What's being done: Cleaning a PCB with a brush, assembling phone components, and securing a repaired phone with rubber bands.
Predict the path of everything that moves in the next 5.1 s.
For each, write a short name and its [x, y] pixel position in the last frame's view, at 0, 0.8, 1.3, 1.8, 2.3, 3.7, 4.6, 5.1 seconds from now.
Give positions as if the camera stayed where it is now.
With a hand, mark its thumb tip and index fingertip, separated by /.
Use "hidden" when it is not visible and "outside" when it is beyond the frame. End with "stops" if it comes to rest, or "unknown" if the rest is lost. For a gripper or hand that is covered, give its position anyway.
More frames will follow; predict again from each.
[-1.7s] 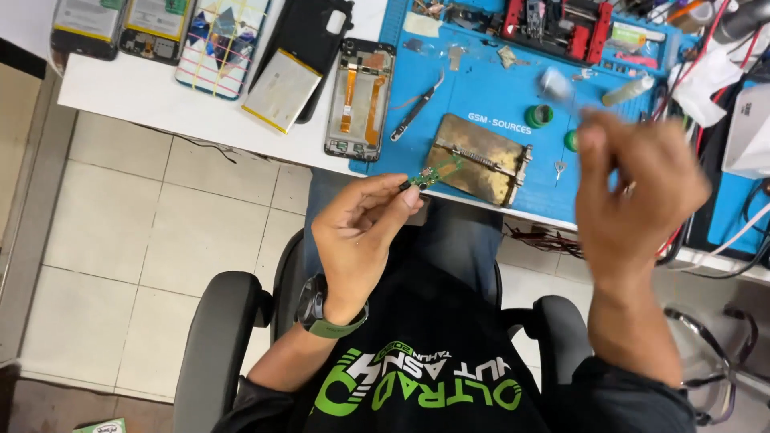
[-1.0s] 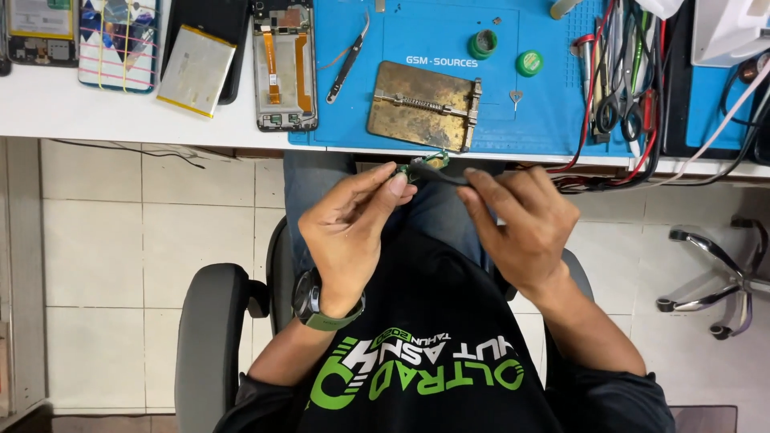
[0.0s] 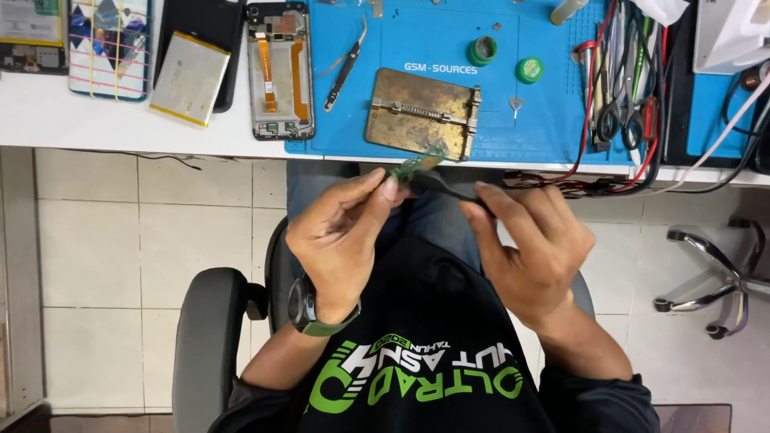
small green circuit board: [416, 167] [423, 176] [426, 189] [425, 186] [420, 178] [403, 194] [433, 194] [442, 255]
black cleaning brush: [467, 196] [480, 210] [493, 204] [477, 204] [460, 213] [471, 210] [495, 205] [602, 51]
left hand: [396, 192]/[383, 176] [403, 217]/[387, 206] [407, 223]/[391, 216] [398, 227]/[382, 215] [398, 228]/[382, 218] [379, 233]/[361, 221] [415, 224]/[420, 237] [416, 288]/[413, 296]
right hand: [465, 192]/[472, 181] [476, 212]/[491, 196] [476, 212]/[497, 193] [463, 225]/[487, 210] [456, 220]/[480, 206] [457, 221]/[480, 204] [482, 223]/[502, 213] [601, 83]/[605, 64]

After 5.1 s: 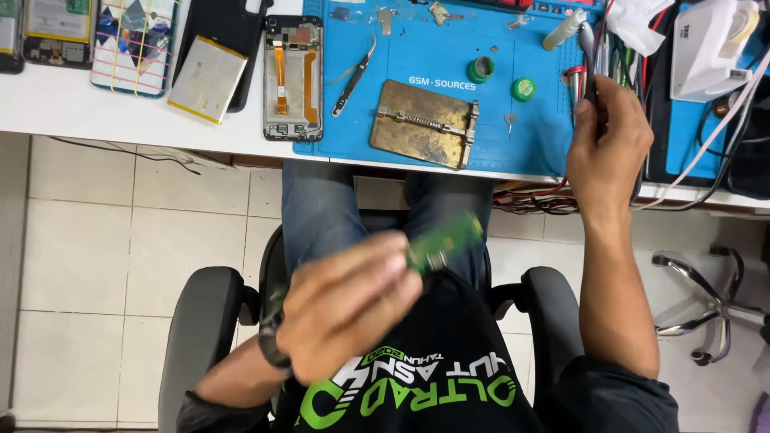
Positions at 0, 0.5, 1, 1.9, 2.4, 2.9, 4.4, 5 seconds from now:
small green circuit board: [443, 243] [442, 189] [399, 162] [378, 169] [366, 173] [375, 174] [404, 121] [397, 117]
black cleaning brush: [591, 75] [613, 86] [634, 96] stops
small green jar: [481, 70] [481, 70] [481, 70] [598, 44] [577, 41] stops
green jar lid: [522, 89] [522, 89] [527, 82] [600, 39] [582, 36] stops
metal PCB holder: [423, 124] [423, 124] [423, 124] [423, 124] [423, 124] [423, 124] outside outside
left hand: [417, 275]/[415, 277] [428, 222]/[422, 205] [382, 177]/[378, 167] [359, 187]/[352, 179] [349, 187]/[340, 179] [359, 187]/[348, 177] [396, 124]/[398, 117] [319, 121]/[269, 70]
right hand: [590, 103]/[594, 86] [684, 79]/[683, 59] [513, 88]/[531, 65] [575, 55]/[586, 32] [535, 95]/[547, 74] [515, 124]/[515, 102] outside [412, 121]/[401, 101]

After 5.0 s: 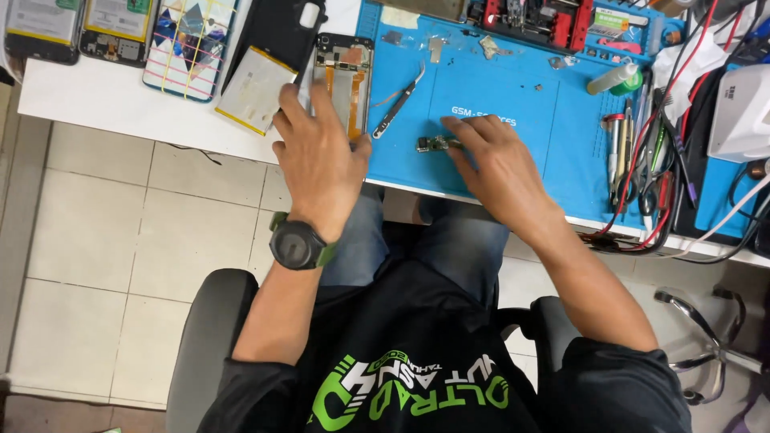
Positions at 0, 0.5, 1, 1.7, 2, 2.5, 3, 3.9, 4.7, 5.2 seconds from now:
small green circuit board: [438, 143] [480, 146] [452, 231] [441, 242] [442, 245] [446, 267] [463, 266] [456, 278] stops
opened phone chassis: [340, 96] [361, 101] [377, 185] [379, 237] [385, 244] [385, 221] [446, 180] [454, 198] [467, 197] [459, 193]
left hand: [359, 138]/[319, 86] [370, 134]/[351, 97] [365, 231]/[408, 160] [377, 270]/[416, 188] [372, 260]/[411, 184] [367, 264]/[405, 194] [472, 269]/[455, 198] [468, 279]/[443, 189] [464, 276]/[436, 196] [465, 280]/[434, 193]
right hand: [453, 149]/[444, 128] [466, 170]/[471, 164] [449, 248]/[452, 256] [438, 258]/[436, 275] [440, 259]/[436, 276] [438, 283]/[450, 296] [491, 266]/[484, 275] [487, 273]/[484, 267] [529, 256]/[538, 261] [485, 270]/[477, 271]

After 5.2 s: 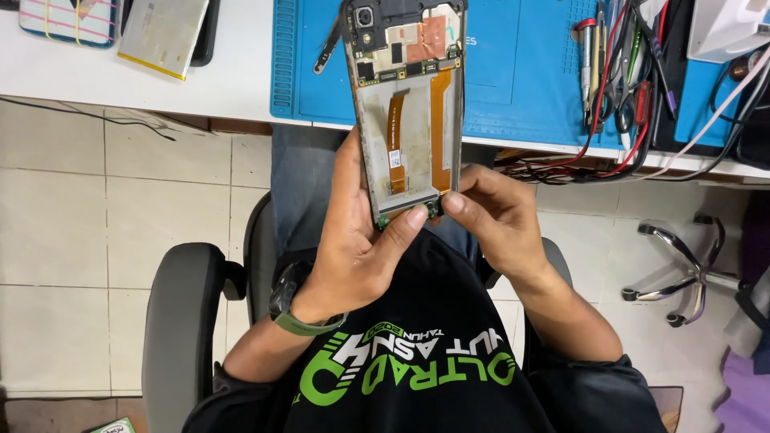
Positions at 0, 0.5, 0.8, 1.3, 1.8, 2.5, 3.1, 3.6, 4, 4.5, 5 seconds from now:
small green circuit board: [409, 212] [396, 210] [334, 234] [246, 276] [276, 284] hidden hidden [334, 230] [349, 241] [371, 246] [393, 252]
opened phone chassis: [405, 111] [383, 106] [310, 147] [190, 213] [254, 221] [356, 209] [368, 201] [294, 162] [312, 180] [342, 173] [356, 172]
silver phone battery: [162, 32] [162, 32] [162, 32] [162, 18] [320, 45] [412, 193] [422, 185] [452, 337] [464, 327] [350, 209] [371, 195]
left hand: [418, 208]/[376, 114] [406, 208]/[366, 121] [329, 219]/[305, 165] [183, 231]/[179, 177] [234, 236]/[246, 194] [351, 242]/[355, 199] [364, 233]/[371, 198] [230, 167]/[308, 117] [260, 183]/[329, 133] [307, 222]/[352, 157] [304, 178]/[364, 125]
right hand: [448, 201]/[441, 205] [436, 197]/[436, 205] [379, 206]/[389, 207] [170, 68]/outside [321, 0]/outside [362, 220]/[354, 167] [372, 205]/[374, 171] [430, 279]/[407, 273] [464, 321]/[442, 277] [348, 249]/[347, 195] [395, 217]/[394, 152]

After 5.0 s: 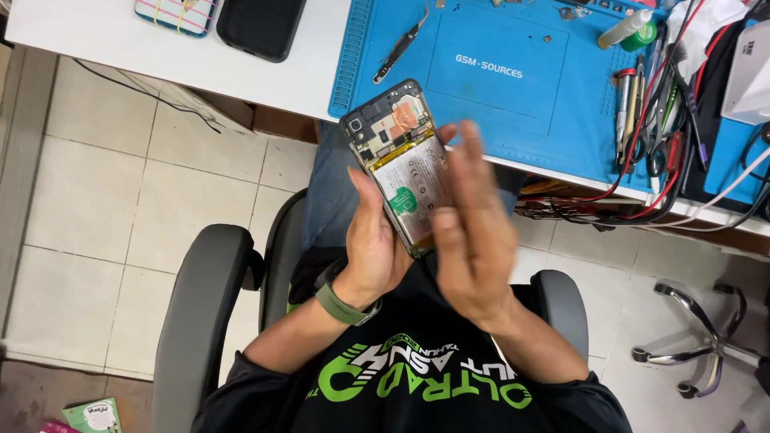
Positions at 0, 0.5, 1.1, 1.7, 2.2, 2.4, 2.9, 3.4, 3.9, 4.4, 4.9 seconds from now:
small green circuit board: [426, 247] [433, 239] [431, 245] [416, 252] [437, 206] [438, 209] [425, 226] [432, 238] [438, 249] [444, 259] [456, 316]
opened phone chassis: [403, 168] [426, 164] [410, 175] [409, 173] [360, 165] [355, 171] [346, 177] [433, 204] [447, 203] [453, 197] [463, 256]
silver phone battery: [415, 190] [432, 186] [420, 197] [417, 193] [389, 183] [386, 189] [378, 195] [434, 225] [437, 228] [448, 217] [461, 268]
left hand: [357, 165]/[416, 127] [377, 161]/[451, 137] [409, 168]/[445, 128] [404, 154]/[456, 135] [354, 168]/[383, 110] [341, 184]/[360, 120] [333, 193]/[353, 121] [456, 230]/[455, 179] [462, 232]/[456, 185] [429, 190]/[434, 209] [454, 234]/[473, 215]
right hand: [436, 210]/[446, 150] [445, 215]/[455, 193] [444, 216]/[465, 195] [422, 226]/[444, 224] [416, 217]/[435, 220] [412, 223]/[433, 226] [415, 215]/[435, 225] [478, 208]/[467, 171] [466, 203]/[465, 190] [469, 173]/[476, 175] [577, 218]/[562, 214]

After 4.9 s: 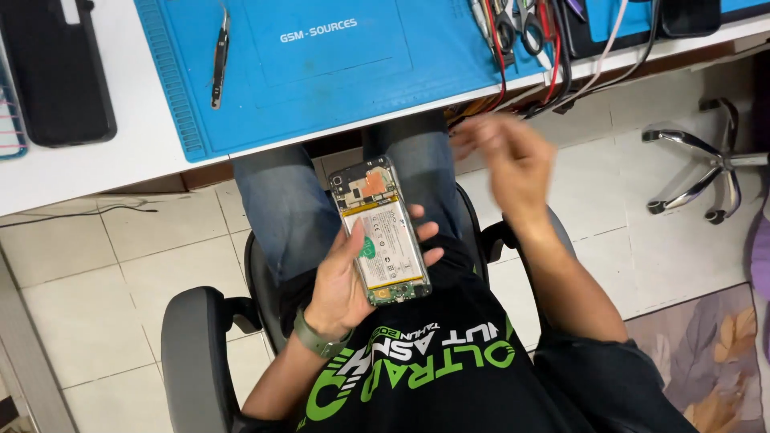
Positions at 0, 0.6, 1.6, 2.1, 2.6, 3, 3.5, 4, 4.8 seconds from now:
small green circuit board: [398, 292] [334, 259] [397, 140] [380, 164] [353, 191] [353, 192] [360, 199] stops
opened phone chassis: [380, 232] [262, 182] [323, 65] [323, 116] [271, 137] [256, 134] [256, 135] [250, 137] [249, 144]
silver phone battery: [384, 244] [279, 198] [342, 80] [334, 120] [291, 145] [282, 145] [288, 154] [285, 155] [286, 162]
white charging cable: hidden hidden [581, 166] [560, 157] [503, 192] [489, 172] [489, 194] [482, 186] [479, 184]
left hand: [357, 219]/[373, 188] [200, 182]/[277, 101] [279, 40]/outside [280, 85]/[330, 43] [234, 125]/[271, 44] [229, 137]/[253, 40] [231, 148]/[247, 34] [238, 161]/[248, 40] [241, 170]/[247, 45]
right hand: [470, 141]/[459, 142] [571, 97]/[576, 101] [574, 227]/[568, 242] [576, 180]/[575, 171] [383, 229]/[394, 204] [393, 218]/[401, 212] [402, 209]/[395, 231] [403, 206]/[399, 234] [403, 204]/[402, 232]

